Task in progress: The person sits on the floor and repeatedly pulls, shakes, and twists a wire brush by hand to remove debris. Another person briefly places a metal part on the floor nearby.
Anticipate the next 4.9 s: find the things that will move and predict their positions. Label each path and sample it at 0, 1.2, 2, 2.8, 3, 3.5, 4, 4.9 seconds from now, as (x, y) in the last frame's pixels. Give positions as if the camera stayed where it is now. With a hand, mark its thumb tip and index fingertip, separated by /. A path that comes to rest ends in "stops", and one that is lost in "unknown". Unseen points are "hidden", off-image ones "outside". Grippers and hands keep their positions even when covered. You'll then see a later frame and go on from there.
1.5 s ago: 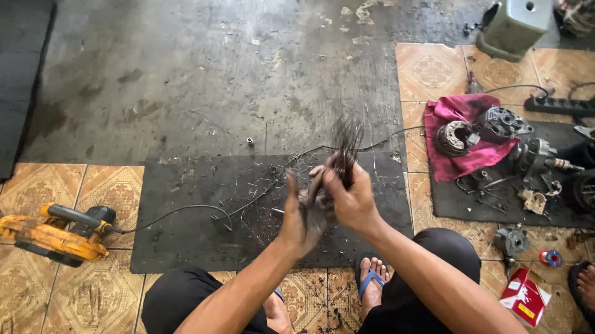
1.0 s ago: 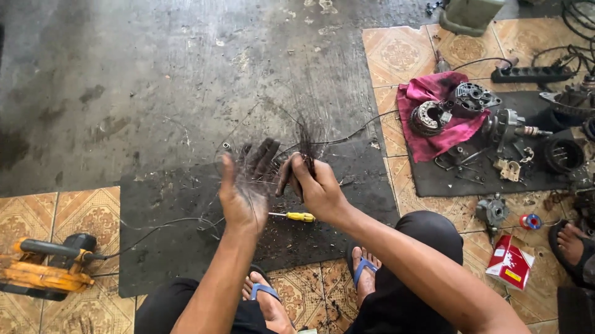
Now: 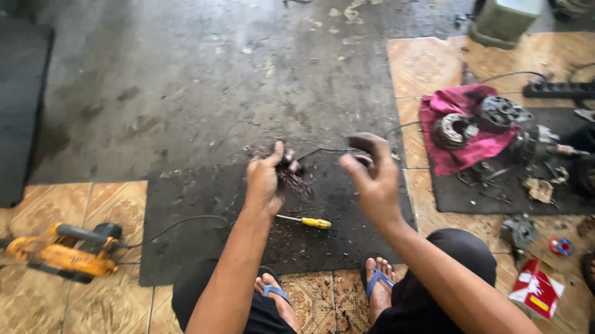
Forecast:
bundle of dark copper wire: (282, 170) (282, 168) (321, 170) (303, 177) (310, 173) (320, 179) (371, 154) (309, 177)
left hand: (283, 139)/(282, 147) (257, 141)/(284, 165) (344, 170)/(331, 187) (299, 153)/(294, 165) (319, 156)/(314, 172) (335, 171)/(327, 180) (354, 213)/(342, 215) (330, 171)/(327, 173)
right hand: (342, 158)/(352, 137) (297, 209)/(322, 180) (339, 179)/(341, 177) (324, 176)/(324, 160) (310, 199)/(326, 158) (317, 206)/(326, 196) (364, 147)/(361, 164) (316, 203)/(318, 204)

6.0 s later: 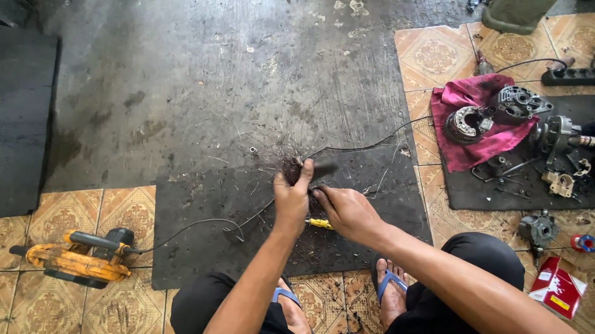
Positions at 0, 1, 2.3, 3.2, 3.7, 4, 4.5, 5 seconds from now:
bundle of dark copper wire: (299, 176) (210, 187) (311, 187) (298, 188) (300, 177) (259, 173) (265, 184) (334, 187)
left hand: (312, 163)/(309, 168) (209, 160)/(220, 175) (320, 191)/(319, 192) (308, 172)/(312, 174) (309, 163)/(302, 163) (264, 155)/(266, 166) (276, 166)/(272, 181) (367, 225)/(343, 182)
right hand: (316, 193)/(319, 204) (323, 192)/(331, 203) (392, 139)/(386, 159) (339, 168)/(331, 162) (315, 193)/(312, 181) (334, 225)/(345, 144) (344, 170)/(352, 192) (342, 164)/(342, 184)

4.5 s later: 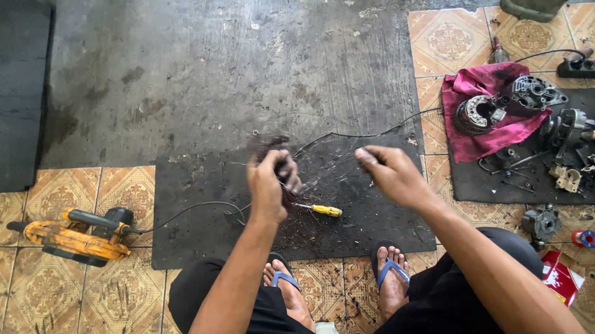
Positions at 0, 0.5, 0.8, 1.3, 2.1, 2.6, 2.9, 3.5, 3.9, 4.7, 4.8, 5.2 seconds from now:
bundle of dark copper wire: (274, 167) (348, 173) (355, 173) (354, 178) (351, 181) (337, 167) (264, 151) (296, 141) (359, 168) (388, 172) (389, 173) (414, 164)
left hand: (286, 148)/(282, 163) (383, 213)/(356, 167) (387, 211)/(370, 166) (370, 213)/(354, 183) (375, 221)/(352, 161) (354, 189)/(351, 167) (271, 127)/(279, 143) (312, 132)/(321, 151) (384, 170)/(381, 168) (347, 173)/(345, 163) (328, 170)/(327, 163) (320, 204)/(300, 191)
right hand: (357, 155)/(364, 178) (357, 148)/(356, 169) (378, 160)/(371, 165) (370, 170)/(367, 160) (377, 177)/(373, 165) (349, 176)/(345, 161) (350, 179)/(359, 139) (374, 199)/(336, 145) (341, 195)/(349, 153) (375, 156)/(370, 160) (375, 155)/(370, 158) (408, 134)/(409, 144)

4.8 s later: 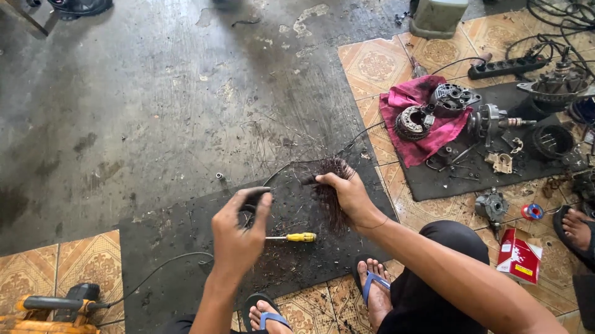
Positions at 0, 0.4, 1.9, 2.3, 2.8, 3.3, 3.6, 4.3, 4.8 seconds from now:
bundle of dark copper wire: (335, 190) (352, 178) (290, 210) (289, 202) (267, 203) (257, 206) (262, 208) (280, 230) (284, 192)
left hand: (271, 199)/(272, 192) (279, 233)/(260, 224) (333, 225)/(310, 199) (318, 204)/(309, 197) (280, 186)/(280, 187) (259, 183)/(261, 188) (276, 211)/(273, 216) (266, 245)/(279, 216) (284, 188)/(289, 182)
right hand: (319, 176)/(315, 180) (341, 153)/(344, 162) (295, 234)/(287, 196) (293, 224)/(285, 185) (282, 213)/(274, 192) (294, 212)/(285, 204) (306, 222)/(315, 161) (316, 258)/(285, 171) (294, 225)/(278, 164)

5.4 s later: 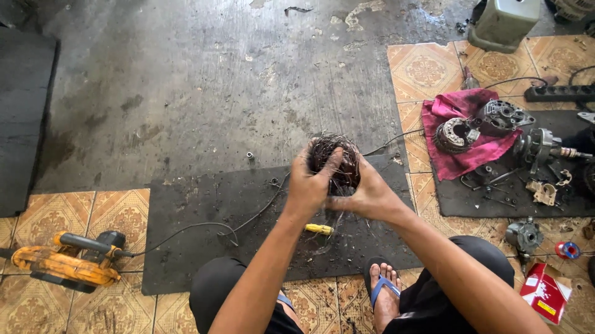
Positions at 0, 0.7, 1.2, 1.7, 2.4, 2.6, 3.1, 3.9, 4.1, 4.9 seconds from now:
bundle of dark copper wire: (335, 165) (390, 139) (397, 152) (357, 170) (343, 165) (310, 153) (225, 147) (241, 152) (234, 154) (221, 153)
left hand: (349, 155)/(346, 153) (339, 197)/(353, 187) (259, 144)/(273, 151) (377, 215)/(353, 158) (360, 208)/(357, 180) (350, 182)/(328, 181) (226, 129)/(236, 140) (238, 137)/(248, 138) (226, 137)/(240, 136) (252, 156)/(253, 182)
right hand: (313, 204)/(324, 155) (372, 164)/(376, 144) (390, 162)/(391, 156) (346, 181)/(350, 174) (349, 193)/(343, 168) (356, 194)/(350, 143) (306, 250)/(322, 162) (292, 215)/(295, 175) (275, 245)/(269, 204) (327, 214)/(322, 206)

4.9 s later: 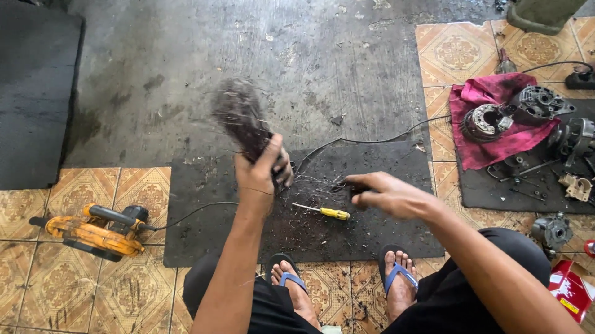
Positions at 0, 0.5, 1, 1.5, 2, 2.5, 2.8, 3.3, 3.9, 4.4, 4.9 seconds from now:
bundle of dark copper wire: (249, 130) (360, 168) (357, 166) (350, 162) (273, 130) (300, 129) (334, 137) (339, 137) (293, 125) (140, 135) (147, 141)
yellow-handled screwdriver: (324, 212) (324, 212) (324, 212) (324, 212) (324, 212) (324, 212) (324, 212) (324, 212) (324, 212) (324, 212) (339, 201)
left hand: (280, 135)/(280, 160) (367, 216)/(341, 164) (345, 197)/(344, 185) (350, 186)/(339, 196) (307, 139)/(310, 155) (328, 131)/(328, 149) (380, 168)/(357, 158) (383, 175)/(366, 162) (338, 156)/(322, 146) (192, 138)/(178, 137) (198, 147)/(192, 144)
right hand: (352, 196)/(346, 189) (397, 147)/(408, 185) (388, 152)/(402, 186) (393, 151)/(375, 162) (349, 205)/(366, 135) (328, 196)/(338, 136) (335, 200)/(344, 157) (344, 203)/(343, 178) (372, 180)/(357, 122) (356, 216)/(360, 205) (354, 204)/(364, 195)

